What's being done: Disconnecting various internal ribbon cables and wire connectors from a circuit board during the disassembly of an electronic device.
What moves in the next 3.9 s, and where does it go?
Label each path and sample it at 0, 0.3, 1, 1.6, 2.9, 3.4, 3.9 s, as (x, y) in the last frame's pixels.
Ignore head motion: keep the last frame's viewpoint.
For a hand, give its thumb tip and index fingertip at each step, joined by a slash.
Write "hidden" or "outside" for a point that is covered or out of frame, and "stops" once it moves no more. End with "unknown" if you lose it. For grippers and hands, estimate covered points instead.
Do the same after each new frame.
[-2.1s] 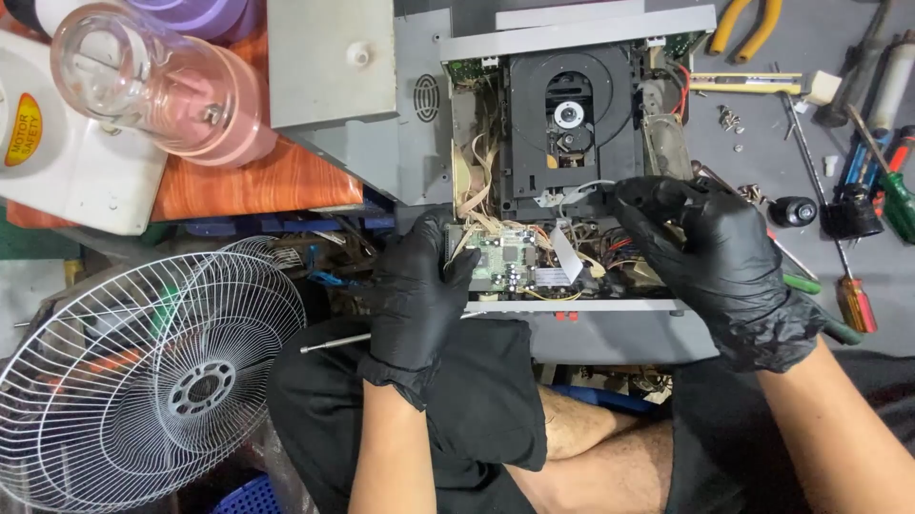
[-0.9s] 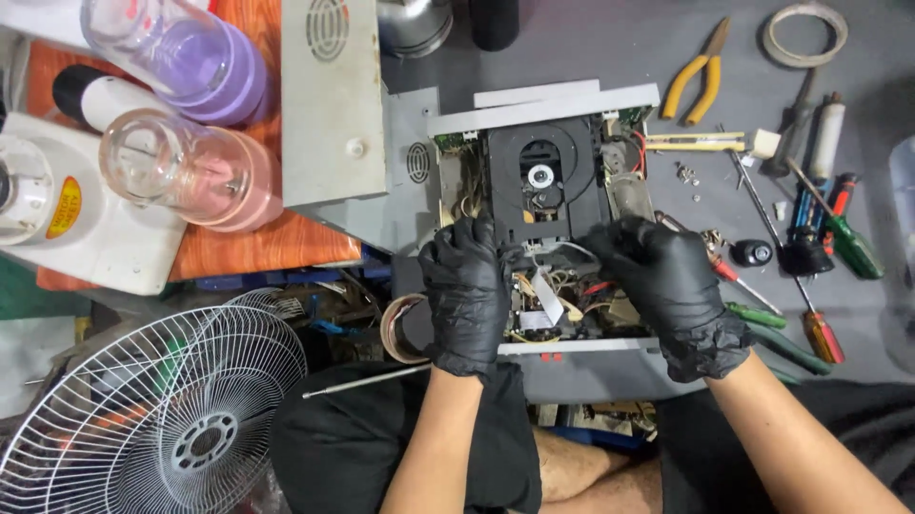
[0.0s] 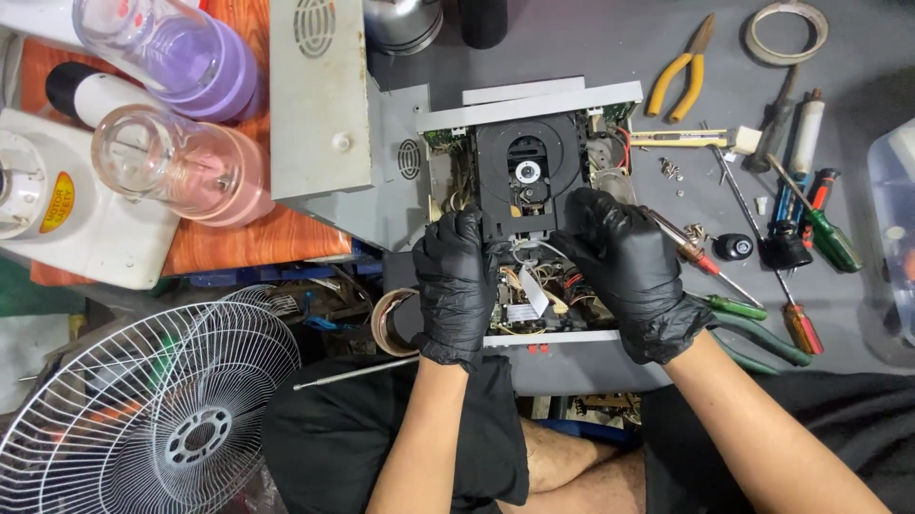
black disc drive tray: (529, 161) (525, 142) (525, 130) (526, 136) (523, 129) stops
left hand: (501, 245)/(471, 211) (507, 239)/(474, 209) (505, 237)/(495, 209) (518, 249)/(495, 203) (530, 260)/(492, 210) (525, 256)/(491, 198) (523, 243)/(499, 204)
right hand: (558, 237)/(576, 208) (555, 229)/(573, 200) (563, 232)/(570, 218) (553, 246)/(587, 196) (550, 244)/(574, 185) (579, 228)/(581, 187) (612, 207)/(591, 193)

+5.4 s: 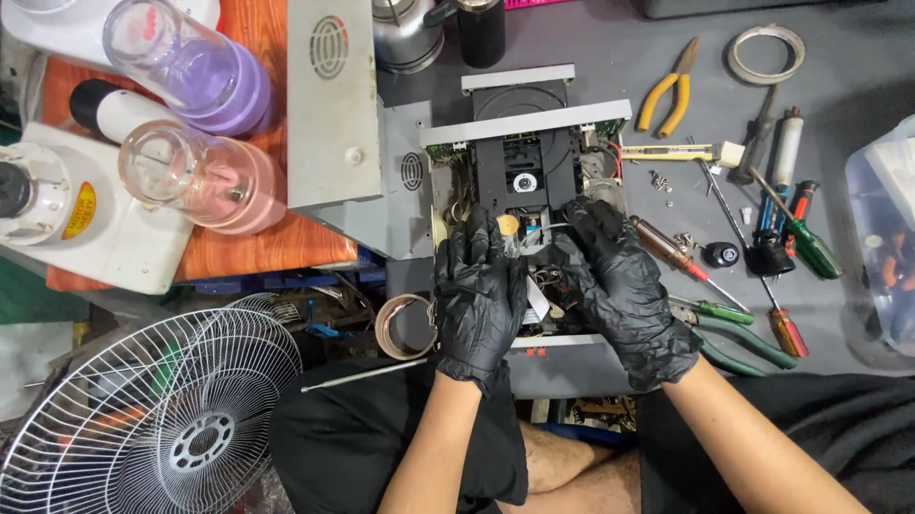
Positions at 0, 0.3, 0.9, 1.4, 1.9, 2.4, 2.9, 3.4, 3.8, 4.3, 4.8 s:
black disc drive tray: (522, 143) (522, 143) (530, 139) (529, 133) (531, 130) (534, 129) (534, 121) (526, 119) stops
left hand: (526, 265)/(500, 218) (519, 264)/(496, 213) (532, 268)/(509, 216) (535, 266)/(519, 216) (532, 266)/(507, 205) (531, 263)/(520, 203) (534, 267)/(505, 200) (524, 257)/(502, 192) (531, 251)/(505, 189) (533, 241)/(501, 184) (532, 247)/(494, 196)
right hand: (559, 257)/(570, 206) (554, 252)/(560, 203) (540, 249)/(537, 186) (534, 258)/(531, 198) (541, 274)/(563, 192) (541, 252)/(564, 199) (537, 270)/(564, 197) (535, 264)/(552, 193) (529, 255)/(557, 185) (531, 250)/(533, 178) (529, 244)/(562, 173)

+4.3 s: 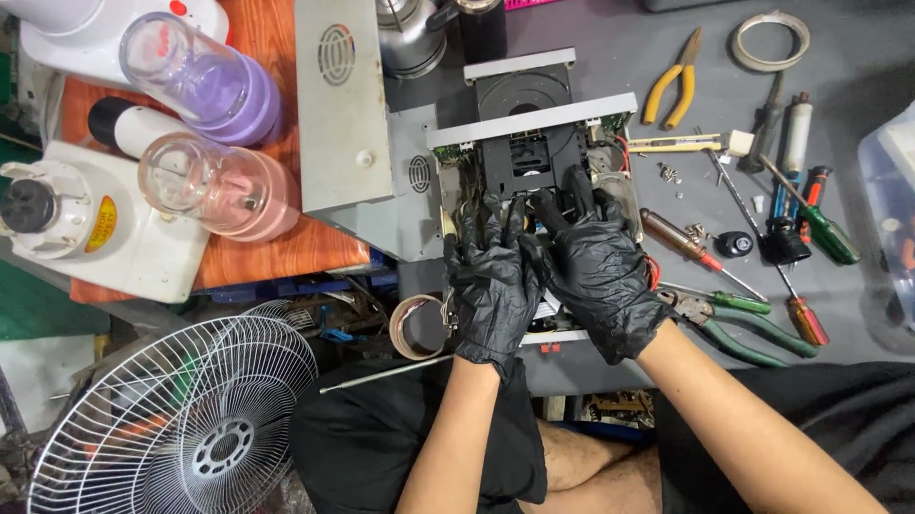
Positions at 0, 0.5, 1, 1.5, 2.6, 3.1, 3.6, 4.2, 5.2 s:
black disc drive tray: (526, 124) (519, 124) (524, 126) (524, 126) (530, 124) (534, 122) (528, 121) (533, 117) (531, 99)
left hand: (537, 248)/(502, 191) (536, 253)/(496, 203) (538, 256)/(502, 199) (511, 241)/(499, 194) (503, 199)/(477, 158) (502, 198)/(480, 161) (506, 192)/(478, 163) (499, 194)/(483, 164) (509, 199)/(483, 163)
right hand: (535, 257)/(534, 184) (532, 251)/(564, 178) (542, 256)/(572, 175) (544, 250)/(563, 182) (574, 209)/(579, 161) (578, 201)/(581, 165) (574, 212)/(595, 156) (567, 189)/(586, 167) (570, 166)/(596, 169)

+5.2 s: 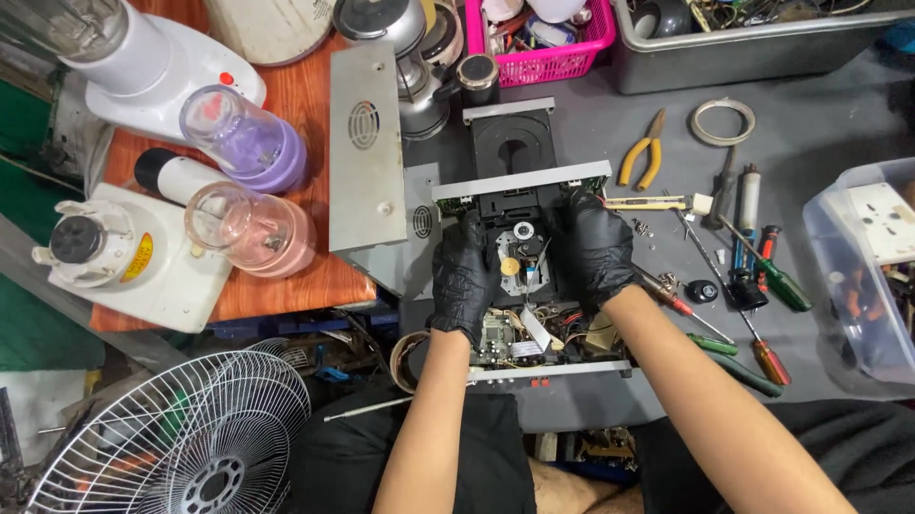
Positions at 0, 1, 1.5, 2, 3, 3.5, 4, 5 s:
left hand: (496, 244)/(473, 211) (495, 246)/(484, 213) (492, 244)/(478, 210) (489, 255)/(444, 232) (496, 266)/(471, 248) (495, 264)/(469, 242) (517, 270)/(495, 237) (522, 259)/(503, 243)
right hand: (548, 216)/(571, 220) (548, 218)/(565, 219) (550, 213)/(566, 218) (557, 263)/(578, 257) (542, 276)/(580, 264) (543, 271)/(579, 267) stops

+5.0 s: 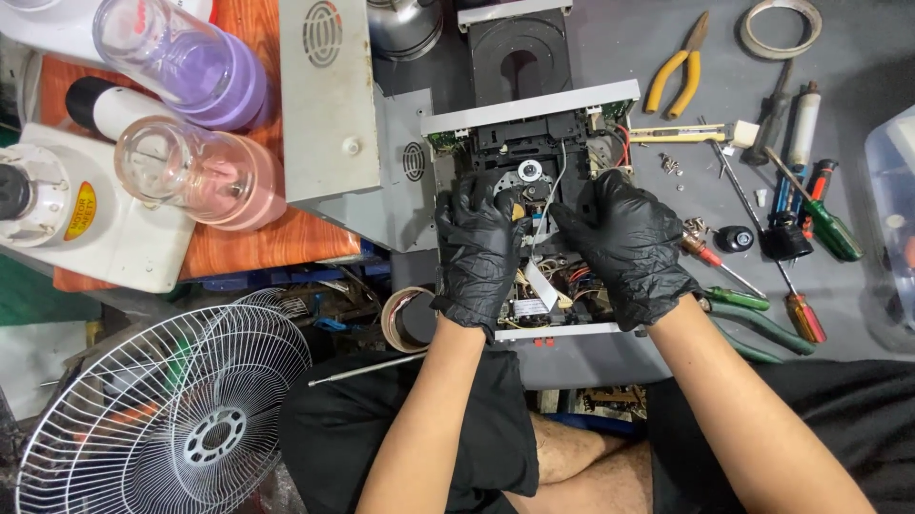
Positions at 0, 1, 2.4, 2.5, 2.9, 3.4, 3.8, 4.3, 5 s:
left hand: (533, 205)/(512, 186) (516, 221)/(497, 195) (533, 225)/(510, 198) (532, 226)/(510, 199) (530, 223)/(509, 200) (527, 224)/(510, 200) (486, 203)/(467, 169) (498, 206)/(477, 175) (512, 205)/(479, 180)
right hand: (555, 213)/(592, 216) (560, 211)/(596, 210) (551, 226)/(588, 208) (545, 230)/(593, 202) (551, 216)/(592, 162) (524, 209)/(542, 168) (537, 199)/(533, 174) (549, 204)/(540, 177) (552, 210)/(541, 169)

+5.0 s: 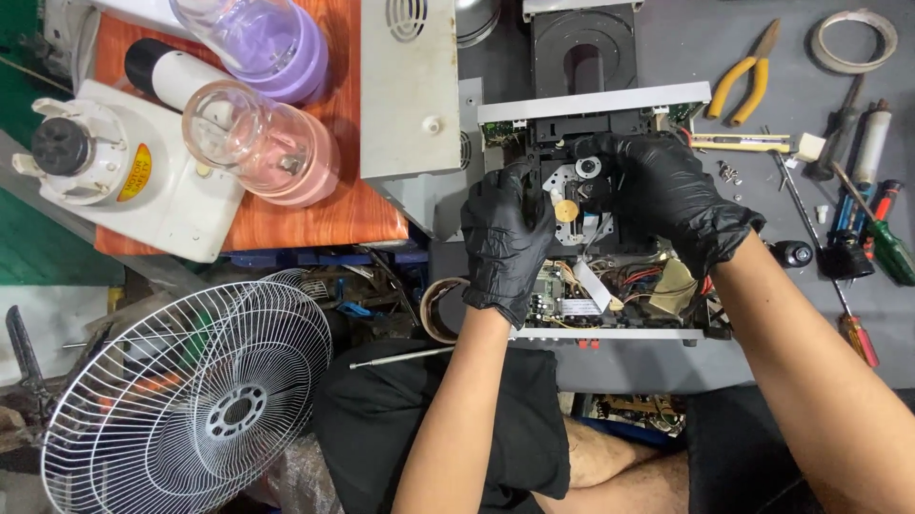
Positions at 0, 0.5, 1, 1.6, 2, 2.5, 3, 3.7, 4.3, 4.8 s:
small rectangular speaker: (699, 191) (699, 191) (699, 191) (699, 191) (699, 191) (699, 191) (710, 202) (784, 168) (778, 177) (774, 188)
right hand: (597, 203)/(591, 160) (593, 202)/(589, 160) (595, 201)/(588, 165) (599, 205)/(596, 169) (597, 194)/(592, 162) (694, 202)/(682, 175) (673, 237)/(680, 177) (688, 227)/(710, 132) (698, 236)/(706, 151) (690, 241)/(696, 159)

